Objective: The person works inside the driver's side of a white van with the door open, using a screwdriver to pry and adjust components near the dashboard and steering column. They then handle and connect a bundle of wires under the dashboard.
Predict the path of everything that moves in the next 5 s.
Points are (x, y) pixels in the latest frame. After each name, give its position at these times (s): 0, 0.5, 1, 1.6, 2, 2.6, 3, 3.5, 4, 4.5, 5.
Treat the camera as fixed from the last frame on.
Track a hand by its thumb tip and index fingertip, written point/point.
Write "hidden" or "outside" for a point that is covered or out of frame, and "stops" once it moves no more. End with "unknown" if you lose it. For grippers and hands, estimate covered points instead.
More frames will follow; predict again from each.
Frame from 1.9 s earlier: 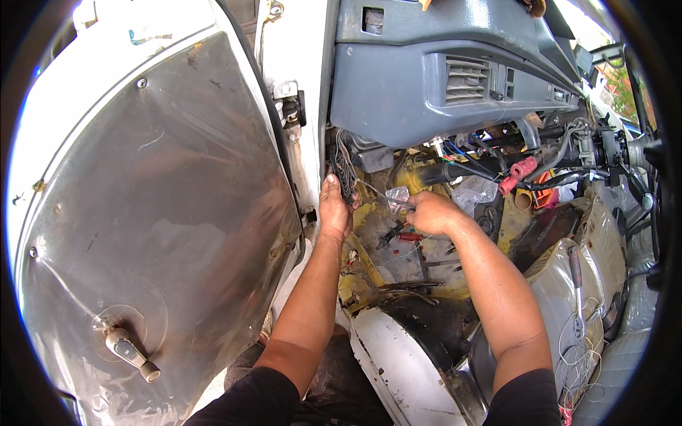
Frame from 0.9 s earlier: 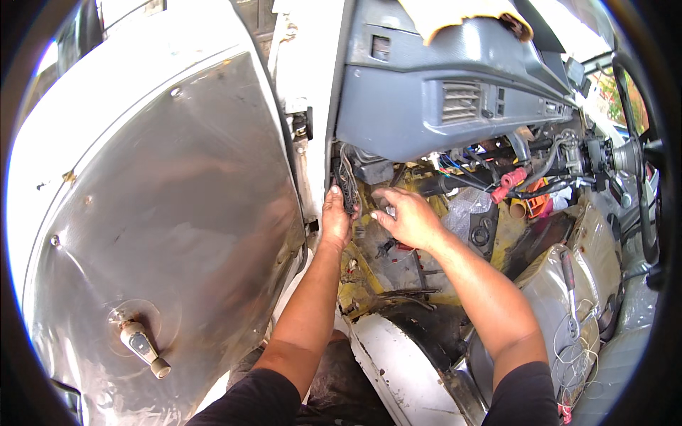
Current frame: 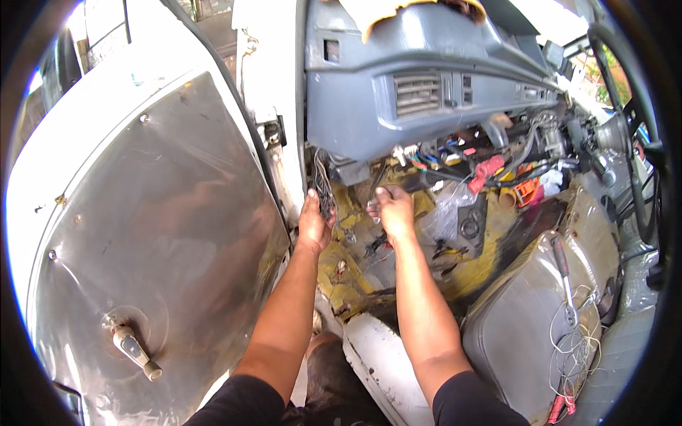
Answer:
black fuse block with wire bundle: (324, 192) (322, 190) (315, 192) (310, 189) (309, 185) (308, 188) (309, 184) (302, 179) (299, 178) (301, 183) (300, 175)
left hand: (310, 188)/(323, 191) (311, 188)/(323, 188) (303, 193)/(297, 192) (319, 211)/(300, 201) (300, 190)/(294, 184) (316, 193)/(289, 186) (319, 203)/(305, 203) (301, 204)/(294, 194) (299, 201)/(298, 193) (299, 201)/(298, 194) (298, 175)/(289, 174)
right hand: (378, 185)/(374, 189) (337, 196)/(337, 192) (330, 195)/(328, 193) (323, 198)/(317, 197) (320, 194)/(313, 190) (318, 193)/(311, 193) (315, 190)/(309, 195) (311, 203)/(301, 199) (311, 198)/(299, 193) (320, 189)/(309, 188) (302, 188)/(297, 184)

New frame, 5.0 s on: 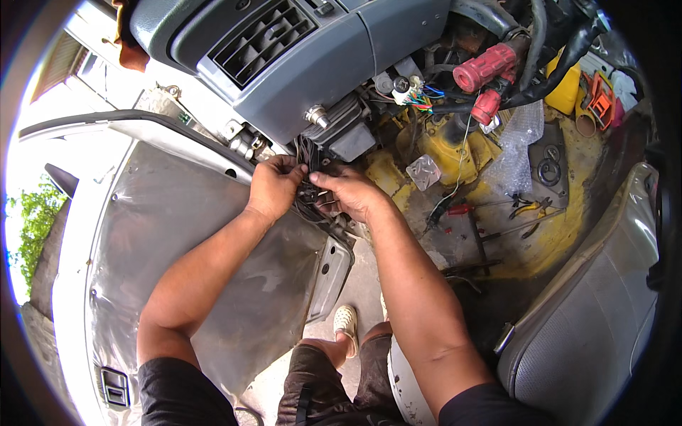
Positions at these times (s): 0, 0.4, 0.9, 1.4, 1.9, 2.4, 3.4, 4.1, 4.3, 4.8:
black fuse block with wire bundle: (308, 165) (315, 167) (320, 170) (326, 171) (303, 159) (304, 162) (304, 154) (314, 158) (312, 162) (302, 171)
left hand: (304, 166)/(300, 167) (325, 154)/(296, 166) (314, 162)/(314, 176) (321, 157)/(307, 174) (293, 183)/(291, 173) (291, 184)/(290, 164) (301, 172)/(290, 163) (305, 169)/(295, 161) (302, 167)/(292, 160) (282, 182)/(279, 154)
right hand: (308, 179)/(309, 175) (302, 191)/(310, 175) (318, 190)/(315, 174) (320, 189)/(325, 175) (327, 149)/(315, 165) (317, 156)/(313, 159) (313, 159)/(309, 158) (317, 164)/(312, 164) (315, 167)/(313, 160) (317, 171)/(316, 159)

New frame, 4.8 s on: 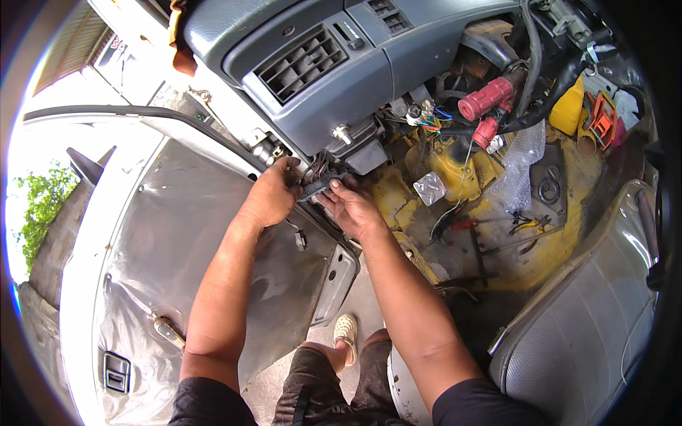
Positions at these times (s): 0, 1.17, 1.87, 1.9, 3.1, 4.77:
left hand: (299, 189)/(297, 164) (304, 203)/(299, 180) (310, 209)/(307, 191) (311, 209)/(308, 190) (309, 206)/(307, 188) (300, 202)/(313, 187)

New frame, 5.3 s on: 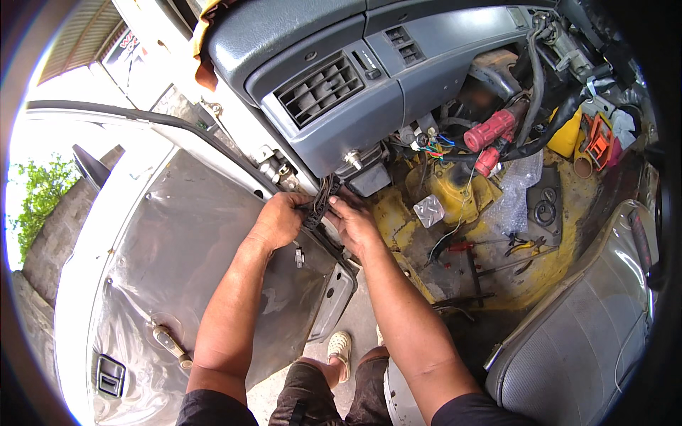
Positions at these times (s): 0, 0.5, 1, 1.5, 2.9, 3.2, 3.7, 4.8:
black fuse block with wire bundle: (320, 202) (321, 202) (324, 199) (321, 199) (331, 199) (332, 197) (333, 194) (338, 193)
left hand: (301, 215)/(313, 204) (301, 215)/(311, 204) (309, 215)/(313, 205) (315, 210)/(311, 204) (322, 215)/(315, 209) (324, 214)/(317, 209) (325, 213)/(319, 195) (328, 202)/(333, 202)

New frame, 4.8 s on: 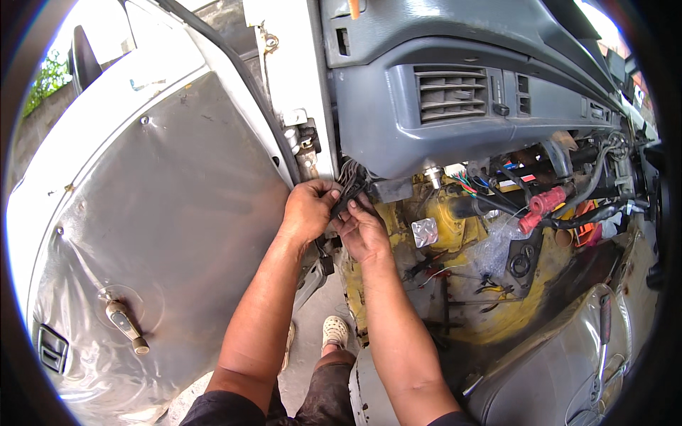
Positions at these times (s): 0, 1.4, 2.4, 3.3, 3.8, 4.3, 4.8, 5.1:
left hand: (336, 193)/(341, 194) (344, 221)/(327, 192) (335, 216)/(328, 198) (333, 216)/(325, 198) (325, 211)/(319, 196) (329, 214)/(321, 196) stops

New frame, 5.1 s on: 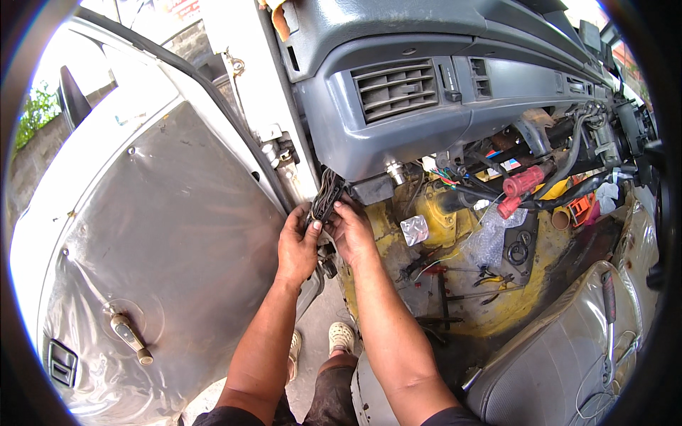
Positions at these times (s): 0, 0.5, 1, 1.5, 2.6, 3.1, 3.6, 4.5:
left hand: (318, 221)/(308, 206) (319, 222)/(309, 207) (325, 226)/(313, 213) (330, 230)/(318, 215) (326, 229)/(316, 217) stops
right hand: (339, 202)/(333, 192) (335, 205)/(332, 192) (333, 208)/(331, 191) (332, 208)/(330, 193) (329, 219)/(333, 191) (337, 210)/(331, 190) (335, 208)/(331, 190) (331, 207)/(330, 192)

